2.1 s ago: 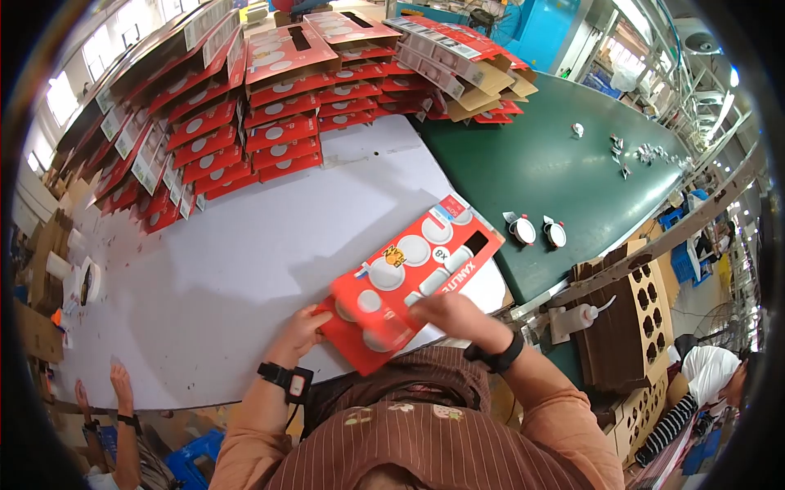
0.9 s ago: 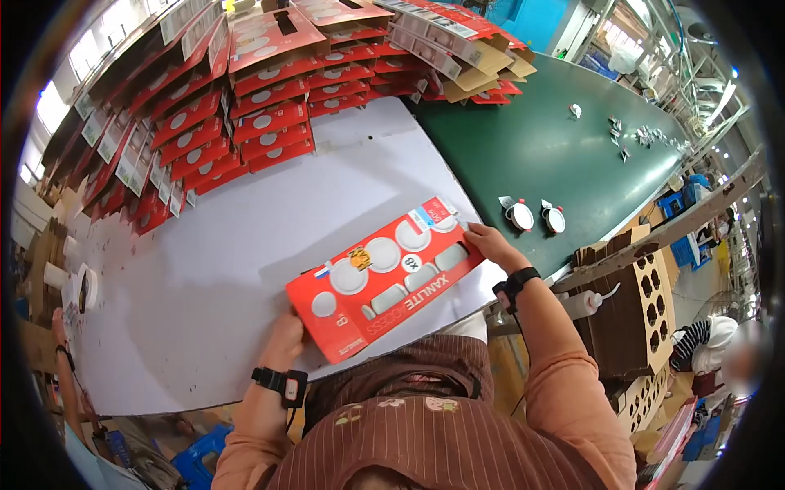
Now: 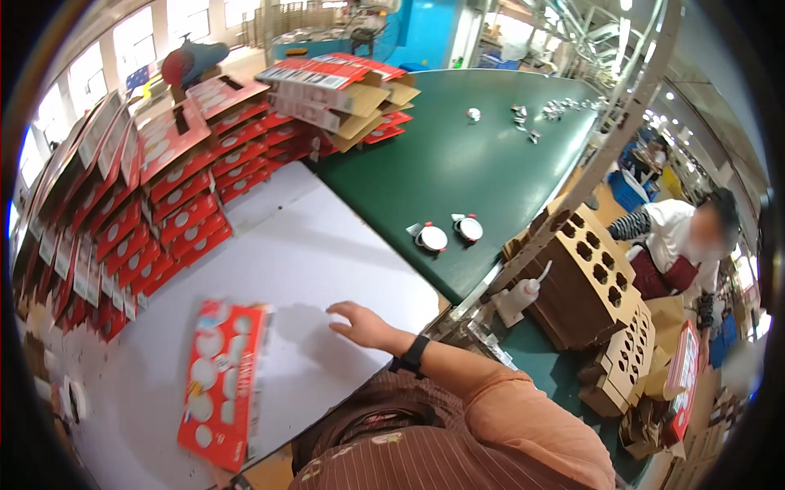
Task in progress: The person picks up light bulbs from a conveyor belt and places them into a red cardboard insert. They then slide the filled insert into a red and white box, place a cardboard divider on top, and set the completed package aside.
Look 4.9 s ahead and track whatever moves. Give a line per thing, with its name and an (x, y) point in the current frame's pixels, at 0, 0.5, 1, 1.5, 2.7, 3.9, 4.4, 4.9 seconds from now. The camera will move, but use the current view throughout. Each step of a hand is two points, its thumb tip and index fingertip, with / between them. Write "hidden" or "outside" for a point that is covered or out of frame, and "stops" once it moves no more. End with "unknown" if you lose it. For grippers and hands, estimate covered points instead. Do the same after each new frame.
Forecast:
red and white product box: (223, 382) (101, 460) stops
red cardboard insert with eight holes: (597, 260) (597, 260) (623, 249) (656, 234) (346, 309) (332, 344) (300, 351) (313, 327)
white round light bulb: (432, 238) (432, 238) (432, 238) (432, 238) (432, 238) (432, 238) (412, 252) (372, 296)
left hand: (232, 417)/(233, 407) (208, 449)/(205, 443) unknown
right hand: (333, 326)/(330, 309) (575, 272)/(586, 257) unknown

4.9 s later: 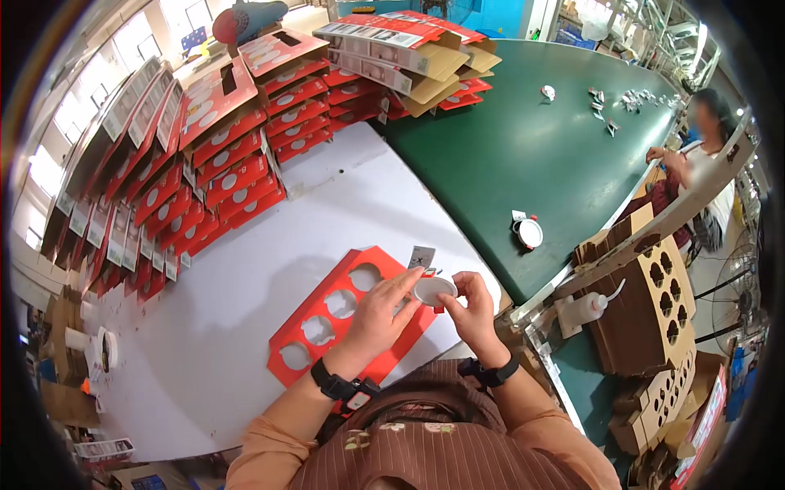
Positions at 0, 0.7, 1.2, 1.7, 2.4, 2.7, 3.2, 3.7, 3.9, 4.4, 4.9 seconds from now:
white round light bulb: (433, 290) (397, 357) (407, 360) (406, 356) (432, 341) (431, 331) (416, 325) (421, 322) (423, 320) (397, 326) (384, 333)
left hand: (416, 304)/(420, 270) (393, 359)/(399, 335) (407, 354)/(410, 342) (412, 359)/(413, 338) (444, 356)/(451, 329) (440, 345)/(445, 324) (426, 342)/(427, 315) (434, 339)/(434, 315) (436, 338)/(438, 316) (404, 344)/(403, 319) (389, 352)/(387, 327)
right hand: (440, 297)/(452, 283) (424, 371)/(431, 359) (438, 373)/(443, 363) (438, 367)/(444, 358) (554, 388)/(561, 374) (608, 447)/(614, 449) (598, 448)/(605, 448) (602, 449)/(604, 447) (604, 451)/(605, 447) (601, 446)/(604, 446) (595, 447)/(596, 446)

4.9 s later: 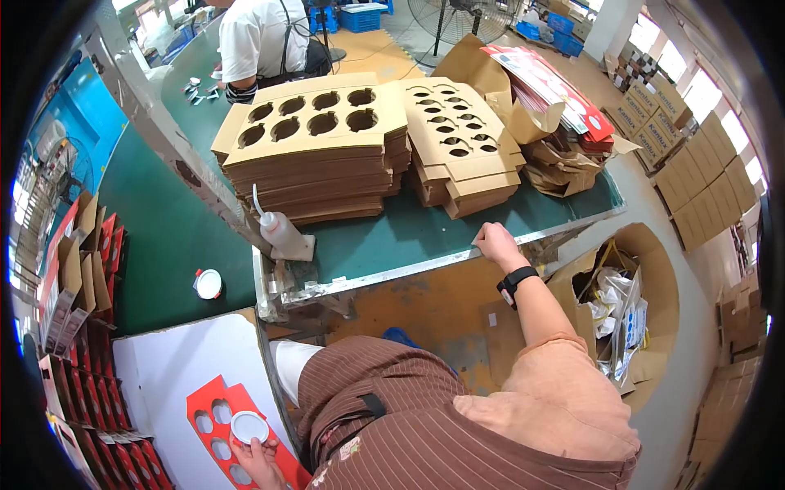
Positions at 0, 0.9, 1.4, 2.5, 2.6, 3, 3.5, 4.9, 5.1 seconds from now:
red cardboard insert with eight holes: (228, 437) (228, 437) (228, 437) (228, 437) (228, 437) (228, 437) (250, 444) (242, 458) (237, 448)
white round light bulb: (249, 428) (251, 433) (252, 435) (247, 423) (246, 422) (245, 401) (201, 403) stops

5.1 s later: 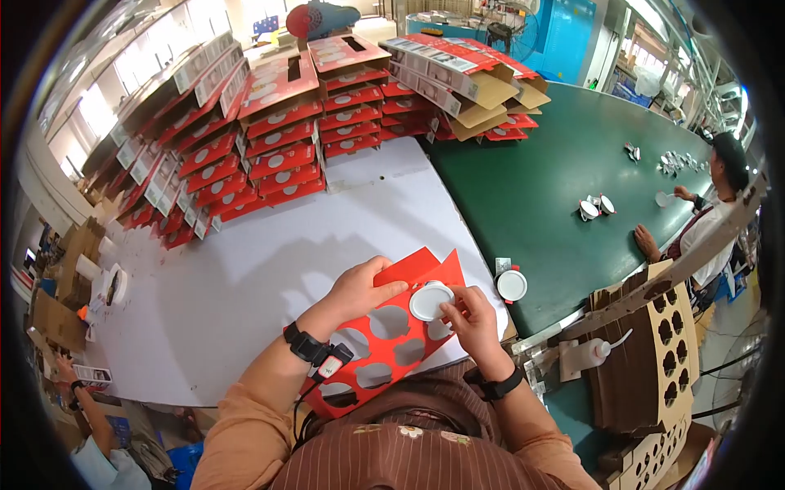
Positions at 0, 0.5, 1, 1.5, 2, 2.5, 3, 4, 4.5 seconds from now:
red cardboard insert with eight holes: (374, 337) (370, 336) (382, 335) (385, 342) (383, 345) (377, 378) (390, 385) (372, 306) (379, 304)
white round light bulb: (430, 303) (418, 291) (418, 308) (422, 317) (424, 322) (406, 353) (404, 358) (424, 290) (424, 290)
left hand: (404, 286)/(393, 275) (413, 302)/(408, 268) (409, 309)/(402, 259) (411, 309)/(403, 263) (412, 311)/(408, 274) (363, 360)/(357, 360) (380, 373)/(380, 374) (424, 332)/(424, 301) (421, 329)/(423, 296)
right hand: (444, 307)/(448, 292) (427, 301)/(438, 270) (433, 317)/(449, 284) (441, 323)/(463, 316) (444, 330)/(456, 325) (463, 392)/(440, 367) (420, 365)/(420, 357) (454, 301)/(458, 296) (506, 287)/(524, 281)

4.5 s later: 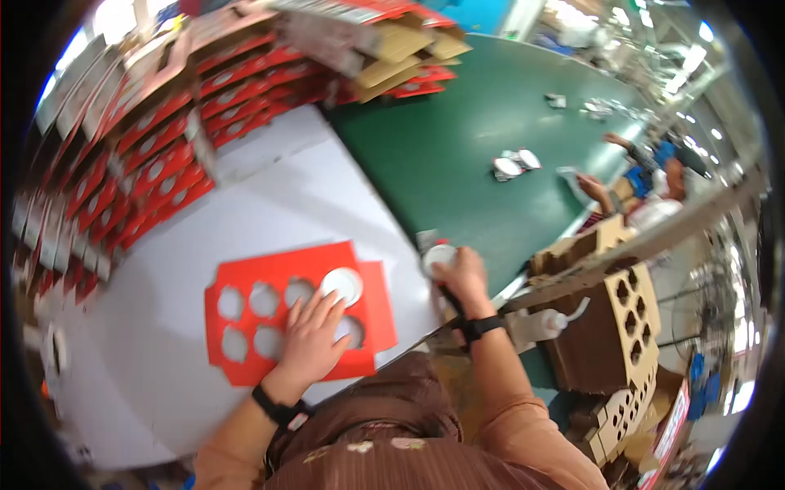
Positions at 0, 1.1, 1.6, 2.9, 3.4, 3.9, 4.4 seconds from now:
white round light bulb: (440, 260) (371, 385) (366, 390) (361, 332) (355, 337) (362, 339) (360, 346)
left hand: (347, 339)/(340, 302) (349, 371)/(350, 351) (344, 375)/(340, 353) (323, 336)/(326, 330) (333, 350)/(333, 329) (341, 348)/(332, 338) (345, 358)/(337, 353)
right hand: (436, 265)/(456, 254) (384, 363)/(377, 361) (382, 368)/(377, 366) (374, 331)/(378, 318) (372, 344)/(379, 342) (368, 332)/(379, 326) (371, 337)/(383, 319)

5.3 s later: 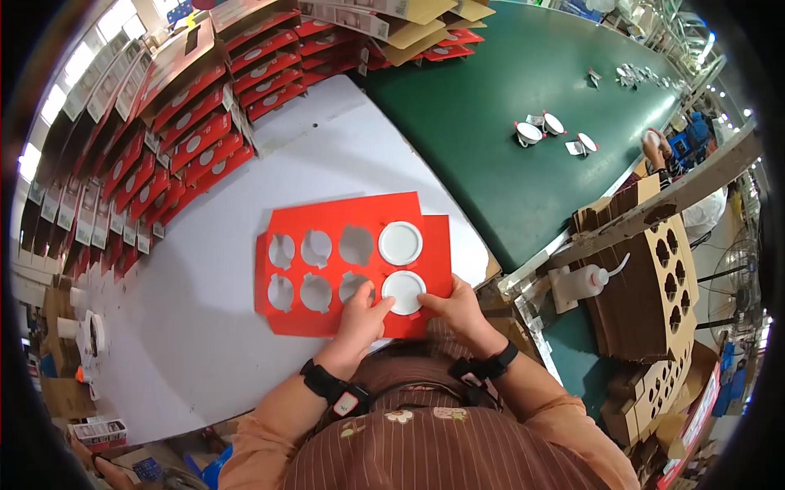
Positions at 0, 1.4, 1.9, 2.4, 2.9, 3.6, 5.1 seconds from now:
red cardboard insert with eight holes: (347, 267) (330, 257) (330, 257) (330, 257) (330, 257) (330, 257) (361, 271)
white round light bulb: (404, 293) (388, 268) stops
white round light bulb: (529, 132) (484, 146) (414, 277) (422, 330) (433, 348) (394, 281) (384, 267)
left hand: (387, 296)/(376, 284) (348, 271)/(344, 250) (390, 276)/(390, 252) (404, 332)/(409, 288) (419, 345)/(428, 295) (386, 284)/(386, 267) (366, 280)/(358, 271)
right hand: (420, 296)/(424, 277) (485, 146)/(489, 147) (419, 287)/(425, 262) (437, 303)/(427, 303) (435, 322)/(437, 317) (410, 278)/(409, 268) (397, 262)/(402, 260)

